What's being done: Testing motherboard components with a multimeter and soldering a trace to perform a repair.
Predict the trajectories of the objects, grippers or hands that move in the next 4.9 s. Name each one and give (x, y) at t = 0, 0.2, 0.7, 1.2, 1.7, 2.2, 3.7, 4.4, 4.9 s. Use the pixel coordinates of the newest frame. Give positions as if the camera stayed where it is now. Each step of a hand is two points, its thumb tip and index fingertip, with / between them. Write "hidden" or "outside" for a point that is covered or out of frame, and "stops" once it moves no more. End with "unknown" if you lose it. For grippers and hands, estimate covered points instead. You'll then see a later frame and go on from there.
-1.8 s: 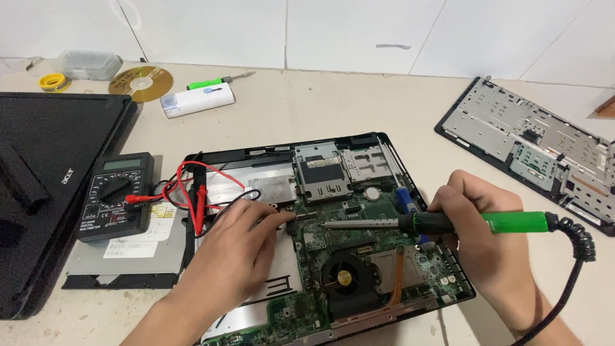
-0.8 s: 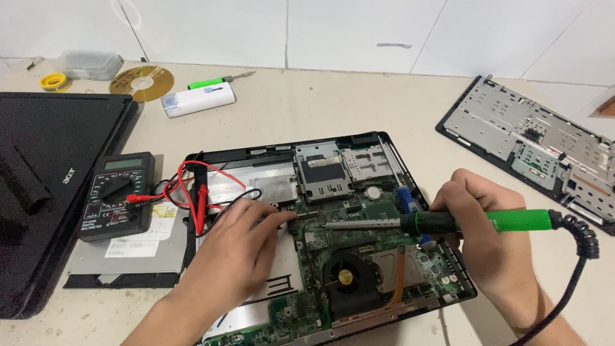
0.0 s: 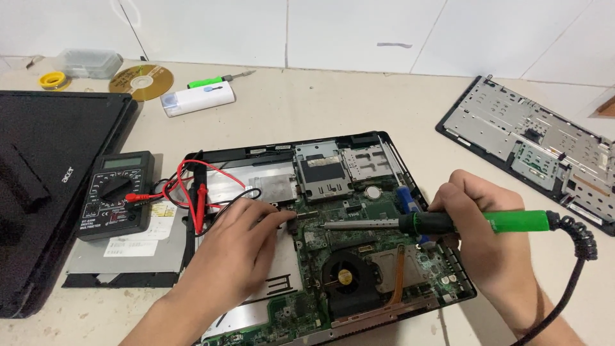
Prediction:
right hand: (445, 184)/(444, 226) (445, 185)/(449, 226) (445, 185)/(451, 227) (444, 186)/(452, 228) (445, 186)/(450, 228) (448, 184)/(450, 226) (446, 186)/(453, 230) (453, 185)/(446, 225) (460, 185)/(447, 224)

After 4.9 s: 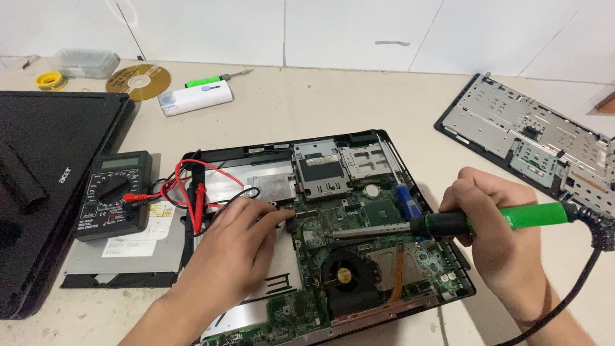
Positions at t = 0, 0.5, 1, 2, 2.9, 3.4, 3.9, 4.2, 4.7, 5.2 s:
right hand: (459, 183)/(446, 222) (460, 183)/(447, 221) (459, 184)/(450, 224) (464, 185)/(448, 223) (460, 184)/(452, 224) (461, 185)/(452, 225) (461, 185)/(458, 228) (461, 184)/(455, 225) stops

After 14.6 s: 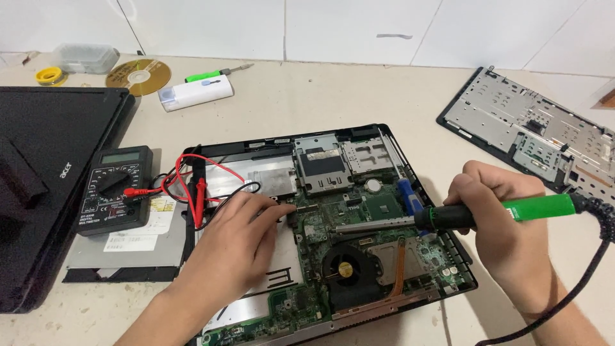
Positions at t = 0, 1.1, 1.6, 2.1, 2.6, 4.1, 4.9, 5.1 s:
right hand: (459, 177)/(462, 223) (466, 183)/(457, 217) (463, 181)/(457, 221) (464, 178)/(453, 218) (465, 180)/(452, 215) (465, 177)/(453, 213) (458, 174)/(450, 216) (457, 175)/(455, 220)

